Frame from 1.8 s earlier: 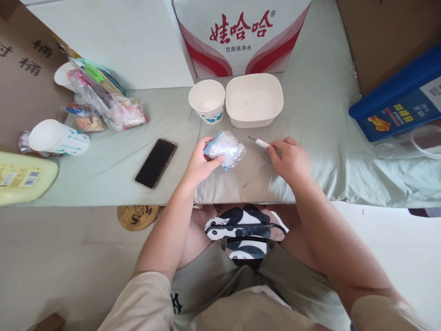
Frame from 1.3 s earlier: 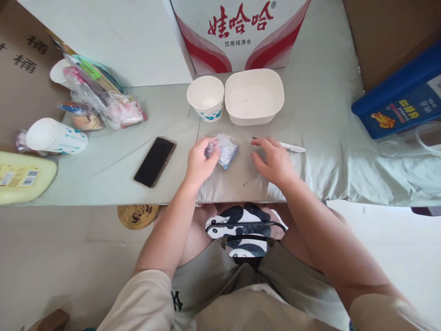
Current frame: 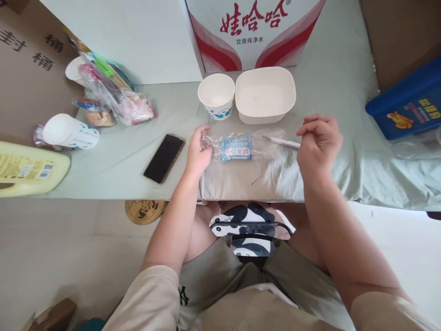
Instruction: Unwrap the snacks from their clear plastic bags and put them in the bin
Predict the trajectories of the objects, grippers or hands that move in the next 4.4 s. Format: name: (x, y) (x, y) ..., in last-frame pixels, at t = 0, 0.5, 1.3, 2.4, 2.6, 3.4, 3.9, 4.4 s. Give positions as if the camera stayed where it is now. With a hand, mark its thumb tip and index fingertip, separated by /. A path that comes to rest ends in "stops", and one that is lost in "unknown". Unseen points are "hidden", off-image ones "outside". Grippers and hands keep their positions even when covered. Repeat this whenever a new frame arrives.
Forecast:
blue snack packet: (236, 148) (237, 144) (239, 159) (266, 104) (257, 100) (255, 108) stops
clear plastic wrap sheet: (245, 149) (241, 149) (239, 171) (245, 171) (244, 170) (235, 176) (235, 171) (239, 179)
left hand: (212, 148)/(210, 132) (212, 142)/(214, 145) (220, 150)/(218, 142) (214, 147)/(221, 148) (212, 148)/(219, 150) (225, 154)/(223, 138) (218, 140)/(214, 129) (218, 141)/(215, 137)
right hand: (303, 134)/(291, 135) (277, 142)/(269, 144) (263, 159)/(255, 145) (274, 111)/(273, 94) (265, 105)/(261, 90) (251, 171)/(243, 170) (257, 170)/(249, 167) (261, 159)/(254, 152)

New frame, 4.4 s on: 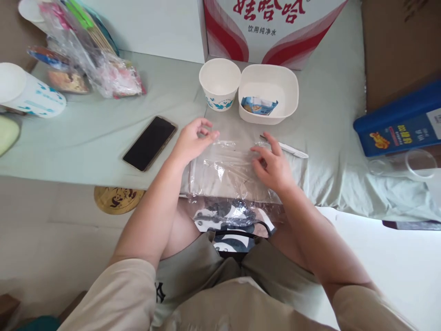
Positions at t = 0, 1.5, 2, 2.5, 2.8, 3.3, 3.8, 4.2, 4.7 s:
clear plastic wrap sheet: (231, 177) (234, 175) (233, 170) (236, 169) (232, 167) (235, 167) (233, 167) (236, 166) (232, 161)
left hand: (215, 135)/(212, 130) (221, 145)/(218, 140) (214, 132)/(207, 132) (213, 133)/(205, 127) (209, 127)/(205, 127) (213, 125)/(205, 129) (215, 126)/(207, 130) (215, 125)/(207, 129) (192, 100)/(188, 112)
right hand: (256, 159)/(250, 151) (269, 152)/(281, 156) (269, 144)/(277, 150) (279, 141)/(289, 135) (270, 146)/(272, 144) (289, 131)/(286, 140) (276, 137)/(271, 145) (289, 130)/(281, 141) (289, 142)/(283, 133)

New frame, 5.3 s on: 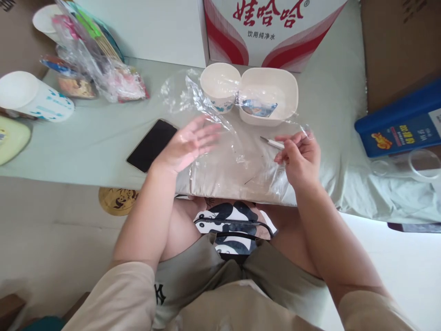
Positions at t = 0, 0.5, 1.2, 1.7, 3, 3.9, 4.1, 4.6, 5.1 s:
clear plastic wrap sheet: (231, 120) (242, 115) (246, 129) (256, 140) (242, 160) (253, 160) (252, 163) (253, 174) (254, 171)
left hand: (207, 134)/(211, 124) (205, 129)/(198, 143) (194, 140)/(186, 136) (202, 151)/(201, 154) (199, 156)/(191, 151) (215, 145)/(209, 133) (218, 144)/(215, 133) (221, 149)/(220, 144) (227, 146)/(227, 140)
right hand: (281, 139)/(292, 146) (303, 129)/(307, 130) (311, 153)/(315, 137) (314, 158)/(316, 152) (287, 165)/(285, 159) (300, 156)/(305, 152) (294, 160)/(294, 154) (300, 168)/(295, 167) (302, 177)/(302, 160)

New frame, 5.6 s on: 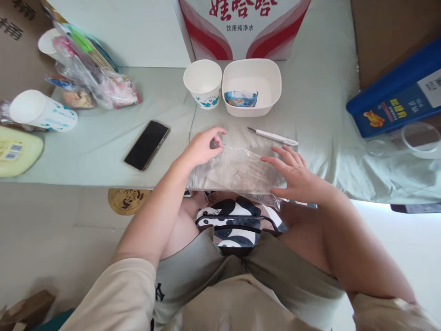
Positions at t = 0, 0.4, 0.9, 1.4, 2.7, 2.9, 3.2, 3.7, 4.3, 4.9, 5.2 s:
clear plastic wrap sheet: (241, 172) (237, 185) (244, 147) (236, 140) (233, 145) (243, 137) (239, 132) (242, 135) (240, 139) (241, 134) (237, 138)
left hand: (220, 149)/(227, 136) (226, 159)/(226, 140) (239, 140)/(241, 138) (222, 133)/(226, 127) (218, 131)/(218, 114) (231, 135)/(231, 129) (231, 131)/(230, 132) (230, 128)/(229, 129) (227, 138)/(222, 131) (242, 146)/(242, 133) (234, 133)/(232, 132)
right hand: (273, 184)/(263, 159) (245, 186)/(241, 181) (247, 142)/(244, 140) (250, 143)/(246, 125) (248, 142)/(255, 124) (258, 132)/(265, 117) (254, 134)/(253, 131) (248, 137)/(250, 137) (254, 136)/(262, 133) (239, 145)/(241, 142) (239, 142)/(250, 124)

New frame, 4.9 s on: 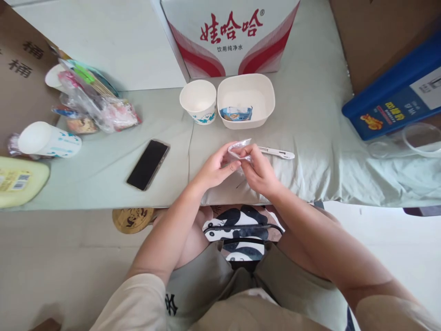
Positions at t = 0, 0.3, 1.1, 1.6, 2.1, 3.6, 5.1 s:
clear plastic wrap sheet: (239, 149) (236, 152) (235, 154) (182, 84) hidden hidden hidden
pink snack in clear plastic: (123, 115) (123, 115) (123, 115) (123, 115) hidden (151, 125) (233, 168)
left hand: (242, 161)/(240, 147) (232, 149)/(230, 147) (245, 167)/(232, 154) (180, 96)/(177, 92) (200, 100)/(203, 100) (145, 126)/(151, 125) (226, 164)/(233, 166)
right hand: (238, 160)/(240, 157) (239, 157)/(247, 137) (239, 158)/(241, 157) (240, 155)/(238, 156) (238, 149)/(235, 152) (215, 189)/(210, 193) (235, 168)/(229, 145)

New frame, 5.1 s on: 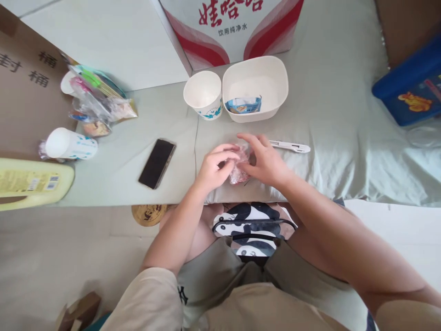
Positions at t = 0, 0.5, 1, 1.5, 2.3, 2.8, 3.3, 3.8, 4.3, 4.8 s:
white utility knife: (285, 145) (285, 145) (285, 145) (285, 145) (255, 145) (238, 151) (240, 153) (270, 139) (271, 144) (271, 144)
pink snack in clear plastic: (239, 165) (228, 167) (225, 159) (216, 148) (202, 141) (219, 144) (191, 134) (224, 153) (218, 155) (218, 159)
left hand: (232, 161)/(240, 163) (218, 154)/(220, 158) (225, 151)/(217, 147) (219, 149)/(201, 138) (203, 136)/(199, 132) (226, 144)/(214, 134) (188, 131)/(187, 128) (230, 152)/(219, 143) (218, 154)/(214, 141) (214, 149)/(206, 140)
right hand: (242, 164)/(235, 140) (238, 165)/(236, 166) (237, 160)/(237, 162) (243, 154)/(242, 149) (247, 151)/(247, 138) (232, 149)/(234, 165) (236, 153)/(245, 167) (266, 144)/(264, 131) (241, 159)/(237, 141) (241, 161)/(227, 146)

